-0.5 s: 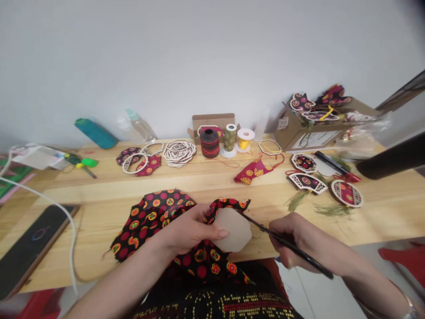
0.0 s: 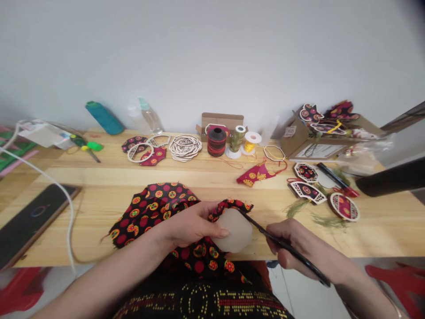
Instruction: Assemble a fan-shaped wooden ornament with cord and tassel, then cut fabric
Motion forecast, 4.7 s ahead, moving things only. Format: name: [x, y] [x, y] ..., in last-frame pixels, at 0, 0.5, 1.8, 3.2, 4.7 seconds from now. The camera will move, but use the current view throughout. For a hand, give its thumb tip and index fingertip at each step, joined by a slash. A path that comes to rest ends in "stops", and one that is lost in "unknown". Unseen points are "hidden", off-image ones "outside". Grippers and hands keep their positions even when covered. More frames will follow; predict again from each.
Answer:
black scissors: [280, 242] [279, 243] [289, 243] [295, 239] [290, 238]
beige flat template: [234, 230] [233, 232] [231, 239] [234, 243] [235, 242]
left hand: [233, 235]/[239, 218] [233, 237]/[241, 220] [232, 244]/[246, 222] [233, 249]/[251, 223] [233, 247]/[248, 219]
right hand: [266, 259]/[284, 258] [272, 260]/[285, 262] [276, 264]/[295, 257] [287, 267]/[305, 251] [279, 267]/[298, 247]

